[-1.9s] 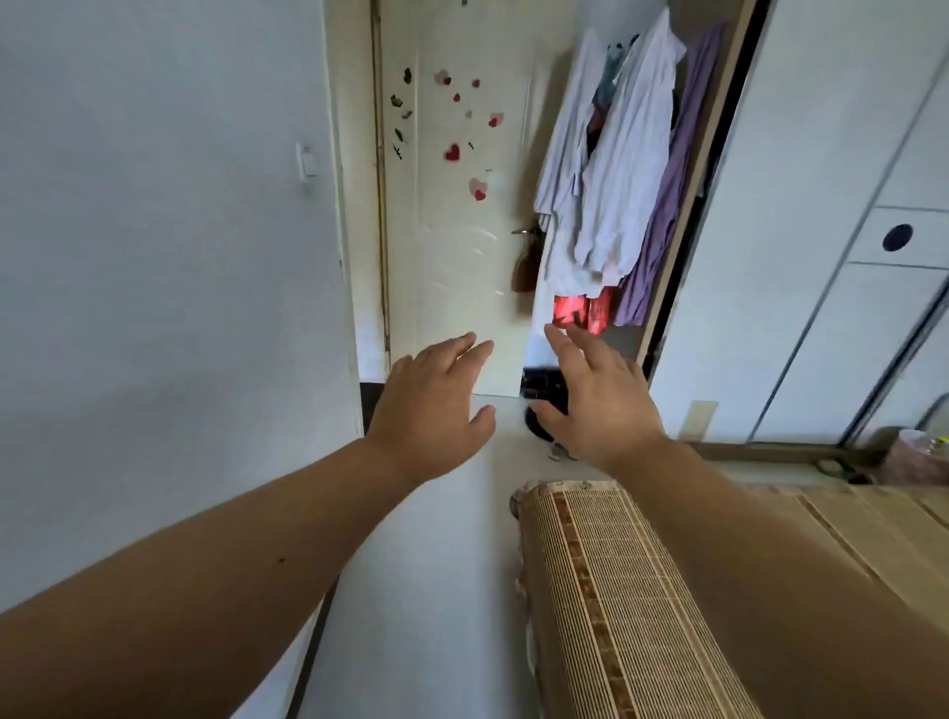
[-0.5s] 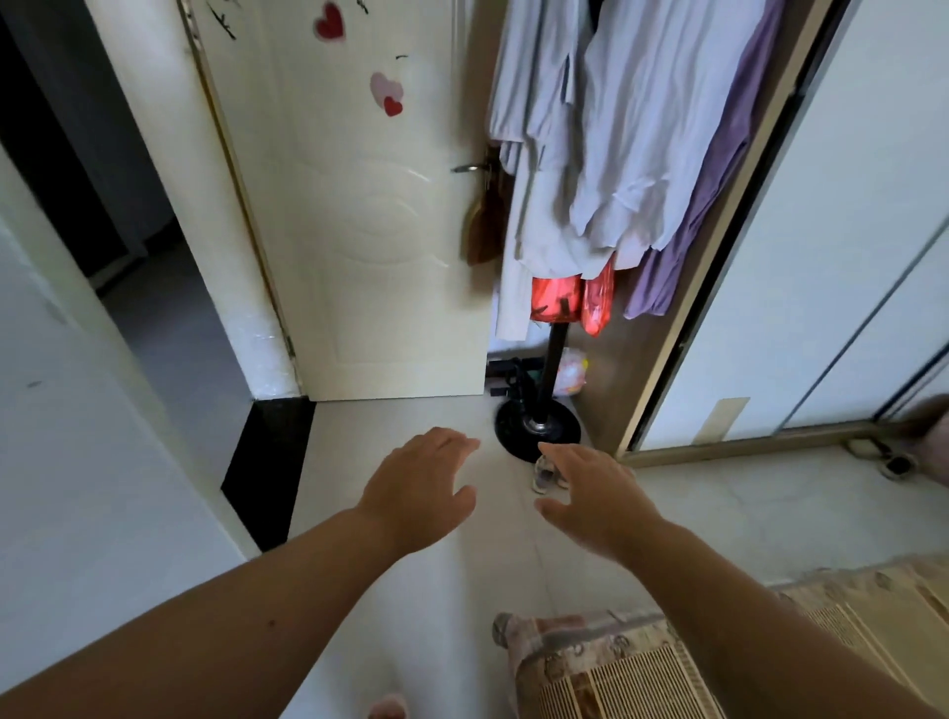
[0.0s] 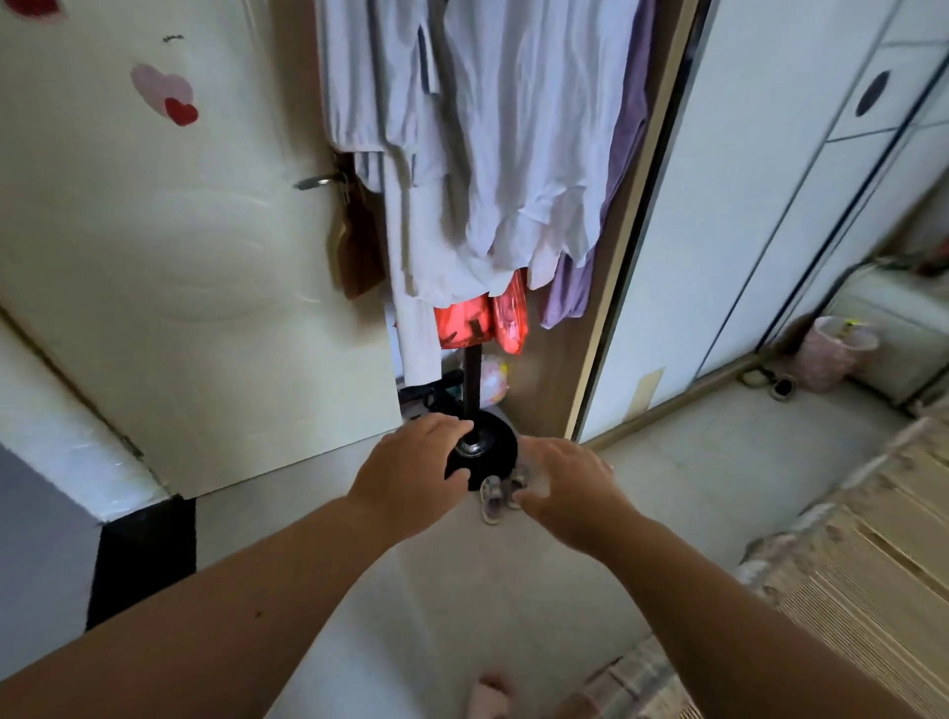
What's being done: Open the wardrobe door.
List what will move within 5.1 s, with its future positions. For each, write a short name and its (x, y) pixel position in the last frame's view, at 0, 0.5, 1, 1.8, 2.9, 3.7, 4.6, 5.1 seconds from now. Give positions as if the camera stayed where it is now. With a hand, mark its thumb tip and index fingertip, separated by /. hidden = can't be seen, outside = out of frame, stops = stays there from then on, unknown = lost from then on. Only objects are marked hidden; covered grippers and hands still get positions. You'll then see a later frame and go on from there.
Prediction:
white sliding wardrobe door: (727, 193) (727, 193) (727, 193) (727, 193) outside outside outside outside
left hand: (464, 464)/(469, 414) (614, 317)/(623, 289) (724, 270)/(737, 249) (812, 177)/(812, 159) outside outside outside outside
right hand: (513, 486)/(517, 429) (632, 346)/(643, 313) (732, 293)/(748, 269) (822, 184)/(827, 159) outside outside outside outside

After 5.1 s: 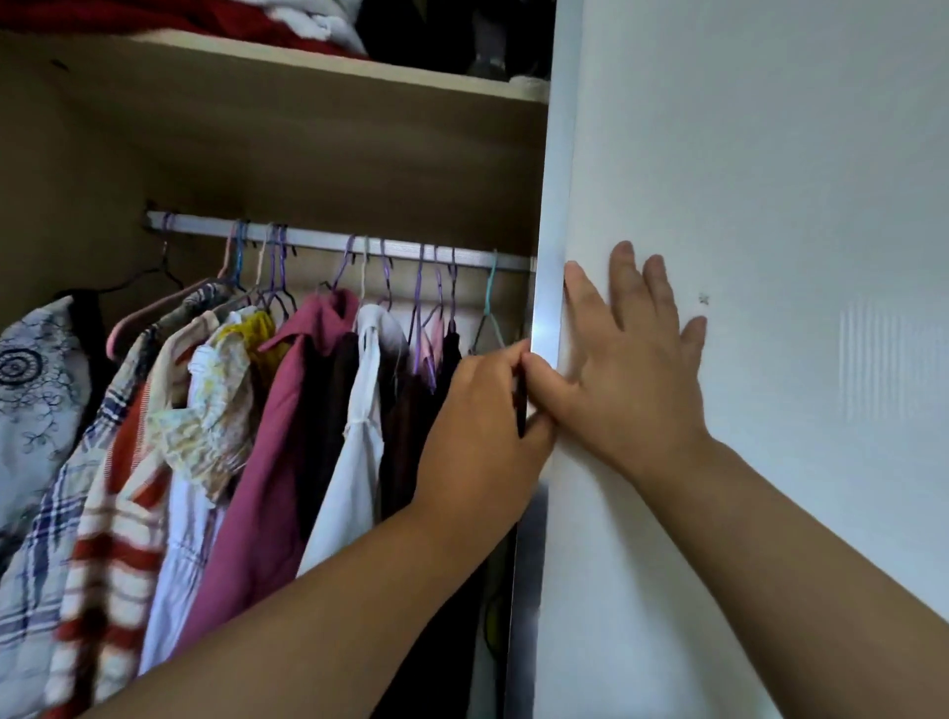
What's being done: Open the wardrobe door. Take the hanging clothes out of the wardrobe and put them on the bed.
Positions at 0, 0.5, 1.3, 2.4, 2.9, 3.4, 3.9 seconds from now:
white sliding wardrobe door: (801, 371) outside (654, 390) stops
white floral blouse with black collar on hanger: (33, 430) (33, 430) (33, 430) (115, 485) (115, 467) (97, 486) outside
left hand: (554, 404)/(545, 350) (655, 419)/(631, 346) (303, 486)/(296, 350) outside outside outside (94, 387)/(107, 308)
right hand: (518, 341)/(574, 252) (629, 387)/(671, 285) (305, 440)/(316, 344) (91, 315)/(112, 306) (110, 284)/(110, 300) (101, 251)/(97, 248) (348, 444)/(244, 389)

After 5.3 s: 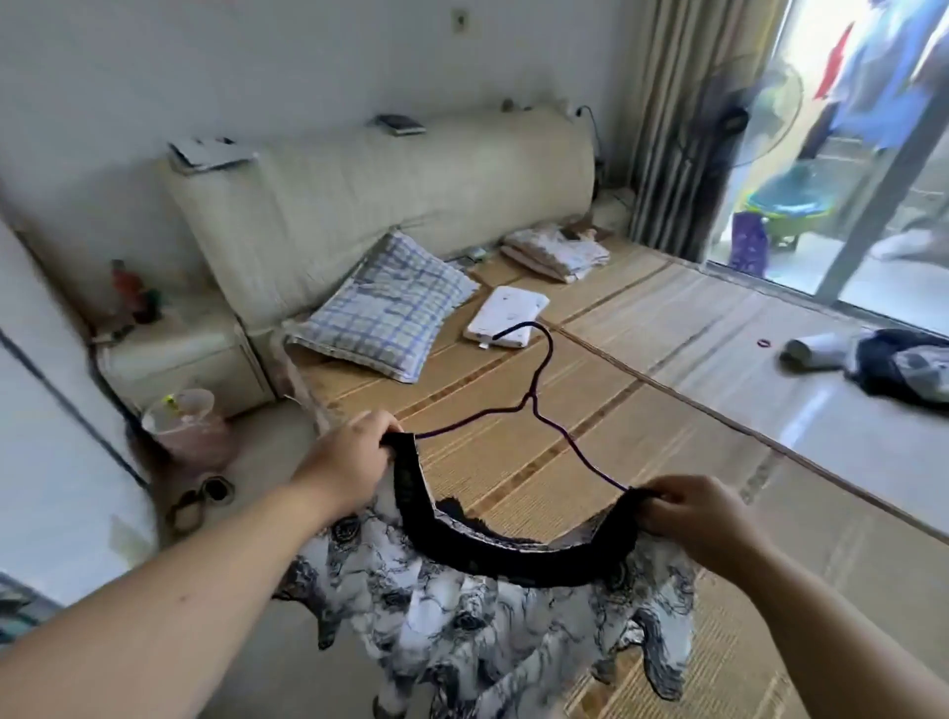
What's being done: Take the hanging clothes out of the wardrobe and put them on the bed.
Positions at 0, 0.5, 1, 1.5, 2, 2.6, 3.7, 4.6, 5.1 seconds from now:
white floral blouse with black collar on hanger: (497, 630) (745, 710) (716, 711) (688, 670) stops
left hand: (380, 445)/(396, 432) (689, 493)/(697, 500) (699, 515)/(698, 517) (689, 499)/(686, 462) (359, 443)/(344, 356) unknown
right hand: (630, 506)/(626, 502) (942, 604)/(932, 606) (867, 618)/(856, 620) (717, 517)/(713, 472) (379, 407)/(343, 328) unknown

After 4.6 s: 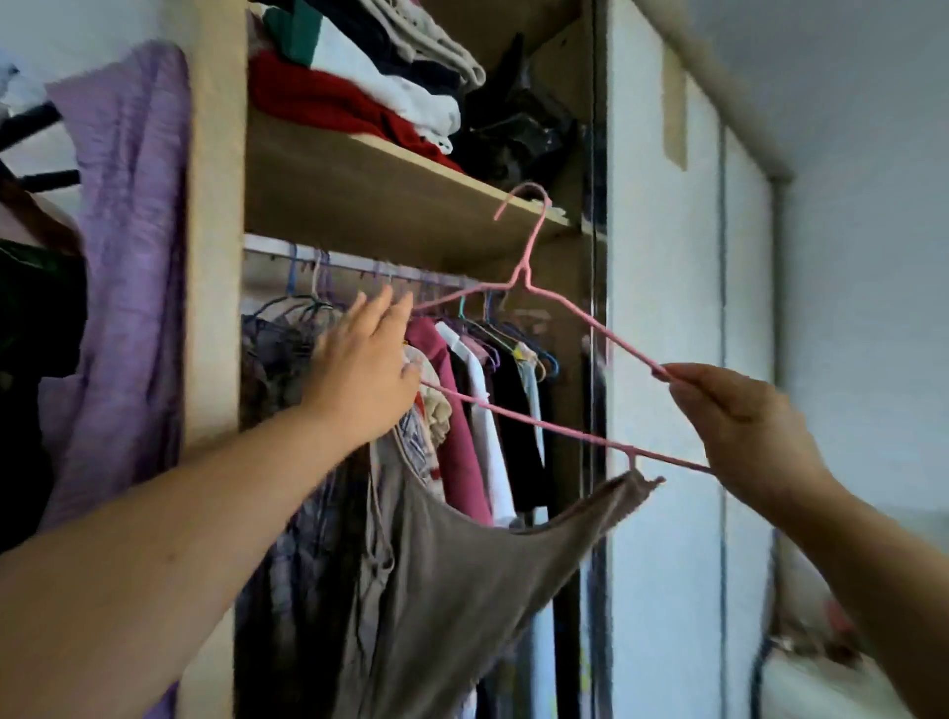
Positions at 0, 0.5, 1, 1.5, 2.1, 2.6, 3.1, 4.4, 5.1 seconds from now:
brown sleeveless top on pink hanger: (460, 608) outside hidden hidden hidden hidden hidden hidden hidden
plaid shirt on blue hanger: (297, 549) (297, 549) (297, 549) (297, 549) (297, 549) (297, 549) (297, 549) (320, 453) (367, 452)
left hand: (412, 361)/(403, 289) (570, 548)/(569, 567) unknown
right hand: (672, 384)/(651, 379) outside unknown

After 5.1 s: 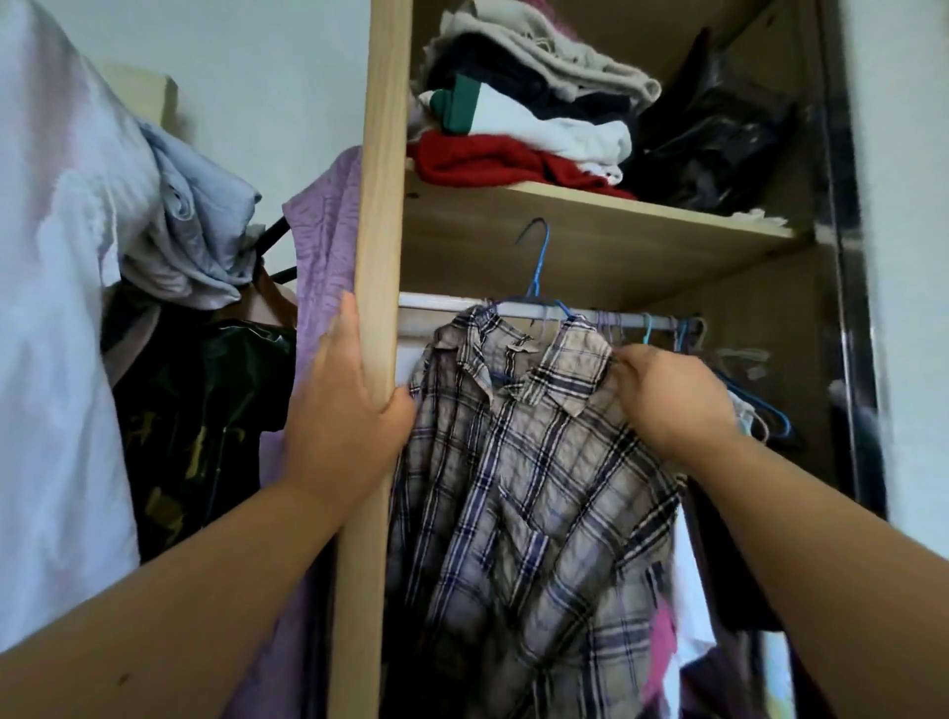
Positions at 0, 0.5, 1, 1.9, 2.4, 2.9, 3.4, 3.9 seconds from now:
plaid shirt on blue hanger: (526, 519) outside hidden hidden hidden hidden hidden hidden
left hand: (404, 391)/(344, 290) (593, 480)/(571, 401) outside unknown
right hand: (618, 364)/(612, 362) outside unknown

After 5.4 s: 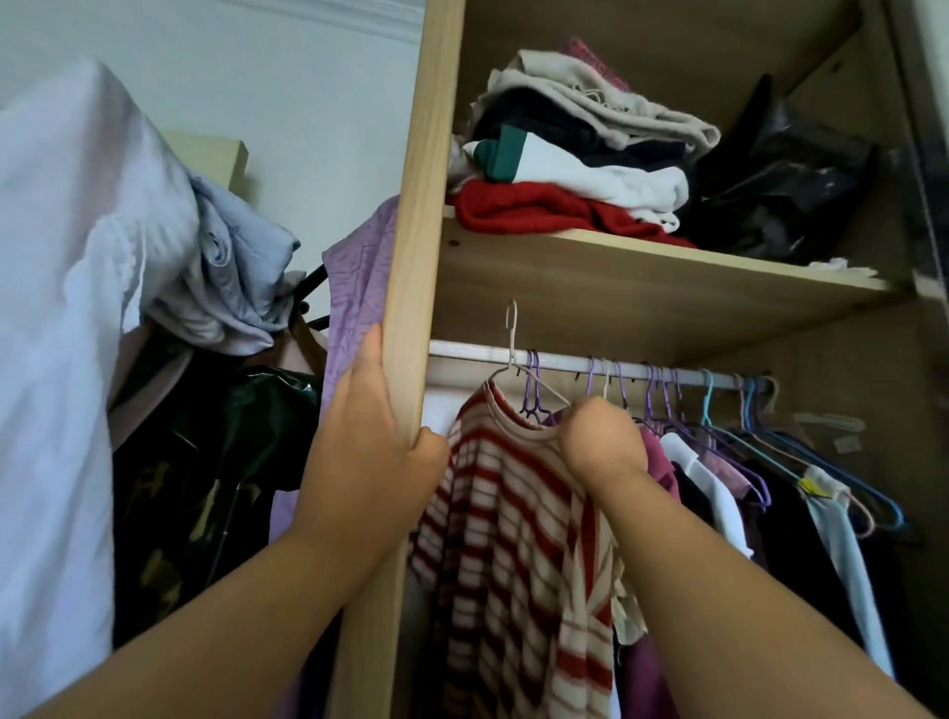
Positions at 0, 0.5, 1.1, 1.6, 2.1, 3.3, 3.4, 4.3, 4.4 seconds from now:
red and white striped shirt on hanger: (519, 549) outside hidden hidden hidden hidden hidden hidden hidden
left hand: (425, 429)/(383, 320) (586, 499)/(573, 380) outside unknown
right hand: (580, 424)/(571, 429) (903, 478)/(905, 518) unknown

